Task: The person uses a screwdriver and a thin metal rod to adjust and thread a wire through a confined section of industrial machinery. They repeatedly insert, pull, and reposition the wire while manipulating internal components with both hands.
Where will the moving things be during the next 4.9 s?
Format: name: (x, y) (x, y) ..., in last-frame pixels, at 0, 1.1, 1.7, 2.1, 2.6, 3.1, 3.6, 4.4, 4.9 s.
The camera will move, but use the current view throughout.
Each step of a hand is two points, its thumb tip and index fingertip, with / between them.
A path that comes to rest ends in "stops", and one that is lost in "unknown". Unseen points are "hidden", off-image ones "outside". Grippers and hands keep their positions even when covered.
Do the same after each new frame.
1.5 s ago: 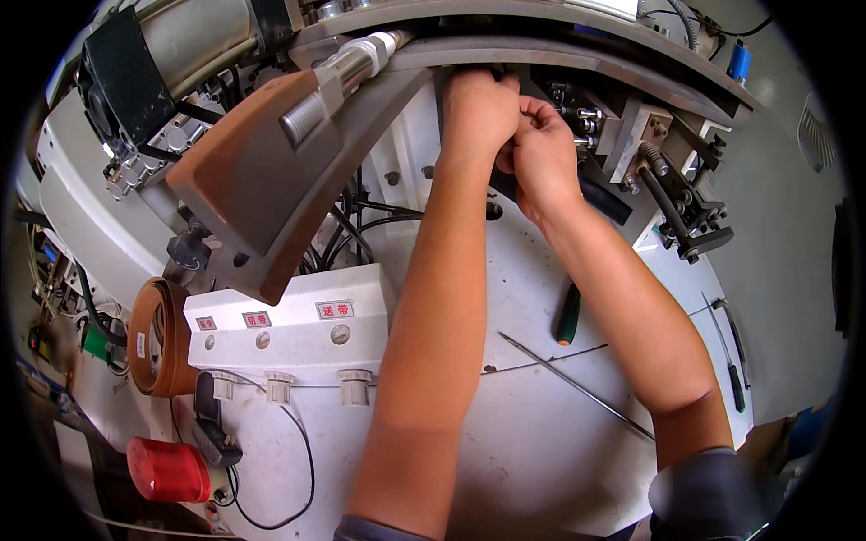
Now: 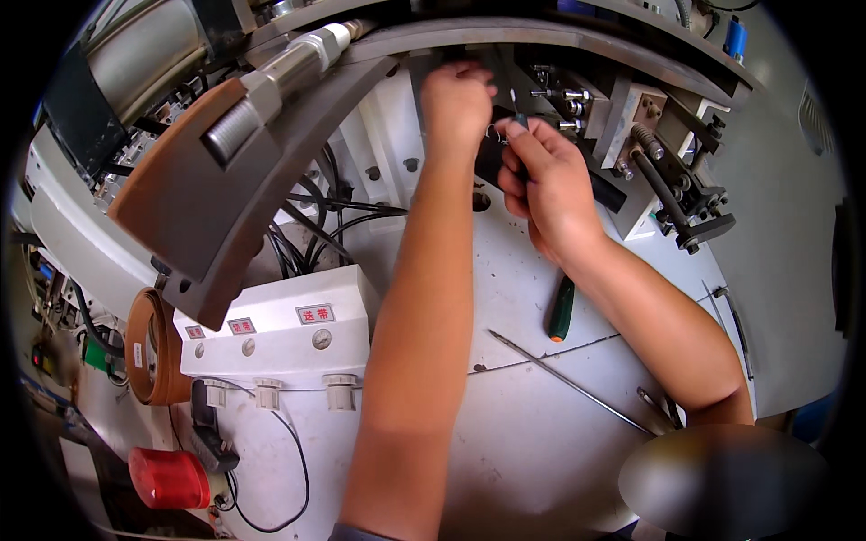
left hand: (474, 71)/(473, 68) (475, 69)/(481, 80) (463, 68)/(470, 84) (472, 62)/(474, 83) (468, 59)/(456, 71) (469, 58)/(451, 66) (446, 76)/(439, 85) (465, 64)/(460, 75) (474, 64)/(467, 78)
right hand: (510, 124)/(502, 138) (491, 77)/(460, 92) (474, 79)/(441, 95) (482, 86)/(451, 95) (459, 97)/(443, 102) (453, 102)/(434, 106) (443, 125)/(425, 121) (462, 95)/(451, 97) (476, 89)/(453, 94)

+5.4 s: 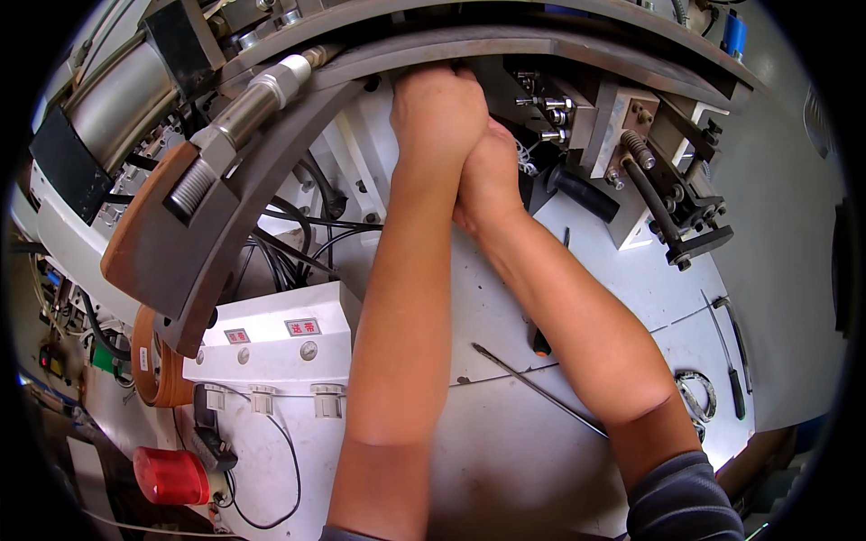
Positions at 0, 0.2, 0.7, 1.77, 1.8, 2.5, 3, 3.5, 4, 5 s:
left hand: (455, 69)/(447, 88) (456, 72)/(452, 83) (457, 73)/(455, 78) (459, 72)/(454, 67) (458, 72)/(453, 66) (469, 78)/(467, 83) (460, 69)/(463, 87) (453, 72)/(454, 89) (453, 82)/(444, 90) (450, 63)/(460, 75)
right hand: (456, 101)/(442, 109) (451, 104)/(438, 112) (450, 114)/(434, 116) (451, 116)/(436, 114) (451, 116)/(436, 114) (456, 124)/(446, 122) (460, 100)/(443, 109) (445, 104)/(437, 115) (454, 94)/(448, 114) (440, 95)/(429, 99)

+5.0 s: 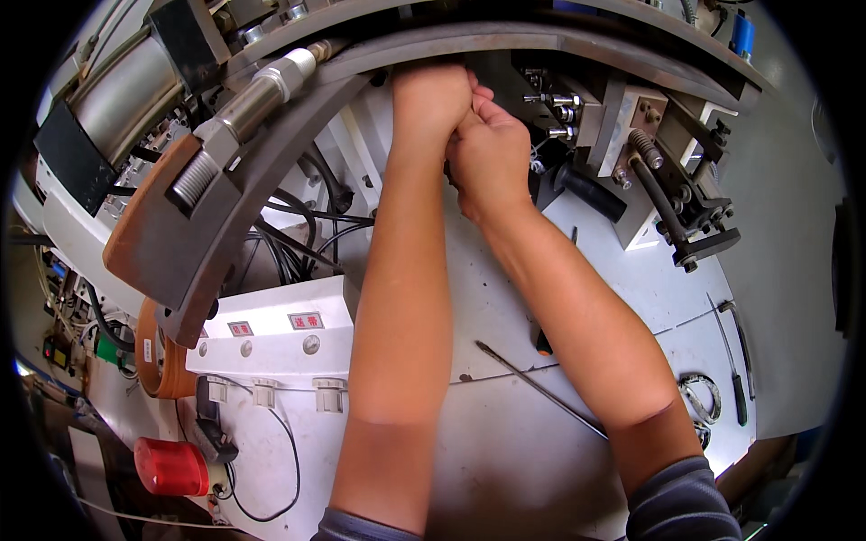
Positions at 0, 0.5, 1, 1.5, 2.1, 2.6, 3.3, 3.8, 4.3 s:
left hand: (458, 60)/(468, 72) (464, 71)/(474, 86) (459, 68)/(467, 87) (463, 78)/(463, 89) (466, 73)/(473, 90) (464, 68)/(474, 93) (458, 73)/(461, 89) (469, 78)/(476, 85) (458, 62)/(471, 62)
right hand: (447, 91)/(437, 95) (457, 97)/(435, 105) (462, 113)/(439, 109) (462, 118)/(441, 113) (471, 93)/(455, 108) (472, 104)/(450, 107) (473, 99)/(450, 110) (471, 125)/(447, 122) (463, 116)/(447, 125)

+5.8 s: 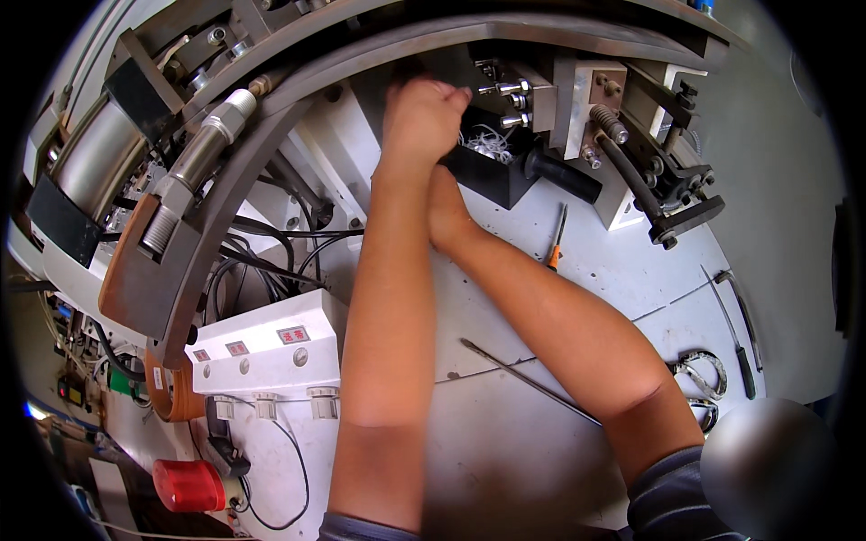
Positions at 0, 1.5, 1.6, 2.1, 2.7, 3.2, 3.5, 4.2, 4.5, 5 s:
dark-handled screwdriver with thin metal shaft: hidden hidden hidden hidden hidden hidden (418, 143) (418, 125) (417, 129) (416, 133)
left hand: (459, 93)/(451, 93) (422, 69)/(420, 59) (424, 71)/(422, 62) (424, 82)/(426, 76) (408, 77)/(411, 77) (418, 54)/(428, 72) (404, 54)/(418, 67) (414, 59)/(421, 83) (412, 59)/(417, 76) (416, 67)/(415, 77)
right hand: (383, 192)/(394, 187) (431, 85)/(425, 73) (432, 81)/(420, 75) (431, 81)/(407, 90) (405, 90)/(396, 95) (408, 83)/(397, 94) (399, 80)/(392, 96) (411, 87)/(409, 100) (418, 84)/(416, 95) (421, 87)/(412, 78)

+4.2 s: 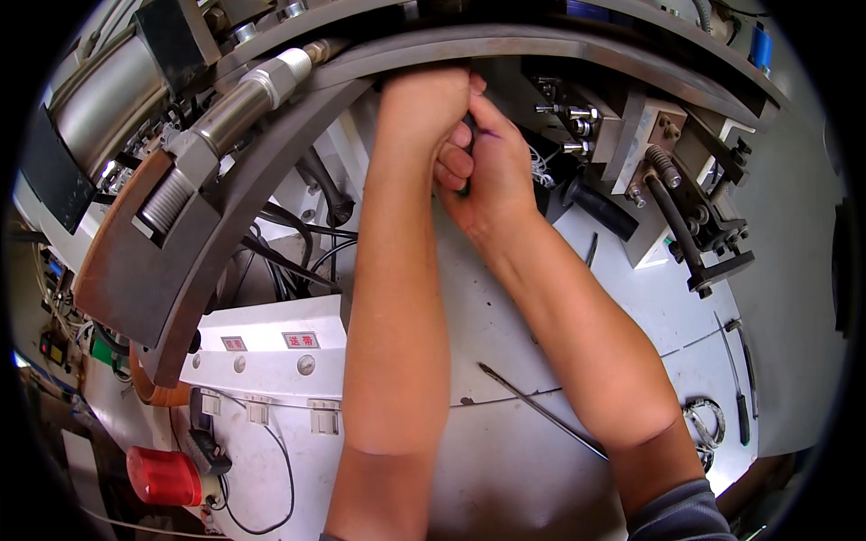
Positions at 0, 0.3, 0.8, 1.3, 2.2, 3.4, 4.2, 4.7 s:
dark-handled screwdriver with thin metal shaft: (470, 133) (467, 136) (464, 141) (461, 145) hidden hidden (451, 163) (460, 135)
left hand: (473, 62)/(474, 89) (469, 62)/(470, 80) (471, 71)/(466, 82) (471, 71)/(475, 87) (462, 76)/(476, 89) (471, 67)/(483, 94) (467, 79)/(462, 83) (455, 62)/(443, 59)
right hand: (468, 90)/(465, 104) (475, 88)/(473, 100) (478, 92)/(470, 80) (462, 116)/(442, 136) (452, 97)/(435, 100) (463, 93)/(446, 116) (453, 122)/(448, 114) (446, 148)/(443, 148)

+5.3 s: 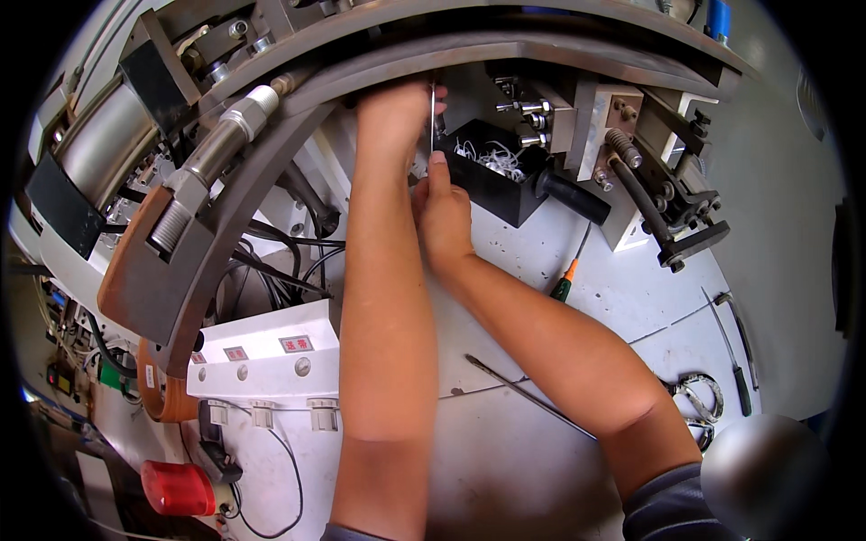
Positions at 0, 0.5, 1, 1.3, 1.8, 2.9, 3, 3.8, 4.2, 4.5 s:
dark-handled screwdriver with thin metal shaft: (434, 135) (432, 124) (429, 146) (433, 147) hidden hidden hidden (432, 157) (431, 165) (432, 165)
left hand: (424, 71)/(425, 67) (425, 55)/(422, 55) (440, 79)/(441, 86) (443, 89)/(442, 97) (438, 87)/(443, 96) (489, 146)/(479, 142) (488, 147)/(479, 142) (437, 105)/(438, 116) (433, 101)/(430, 115) (419, 99)/(418, 110)
right hand: (439, 149)/(419, 204) (433, 153)/(393, 187) (428, 163)/(380, 195) (433, 167)/(384, 194) (433, 165)/(386, 184) (394, 195)/(390, 189) (390, 197)/(388, 187) (424, 169)/(391, 207) (425, 167)/(398, 207) (427, 164)/(403, 203)

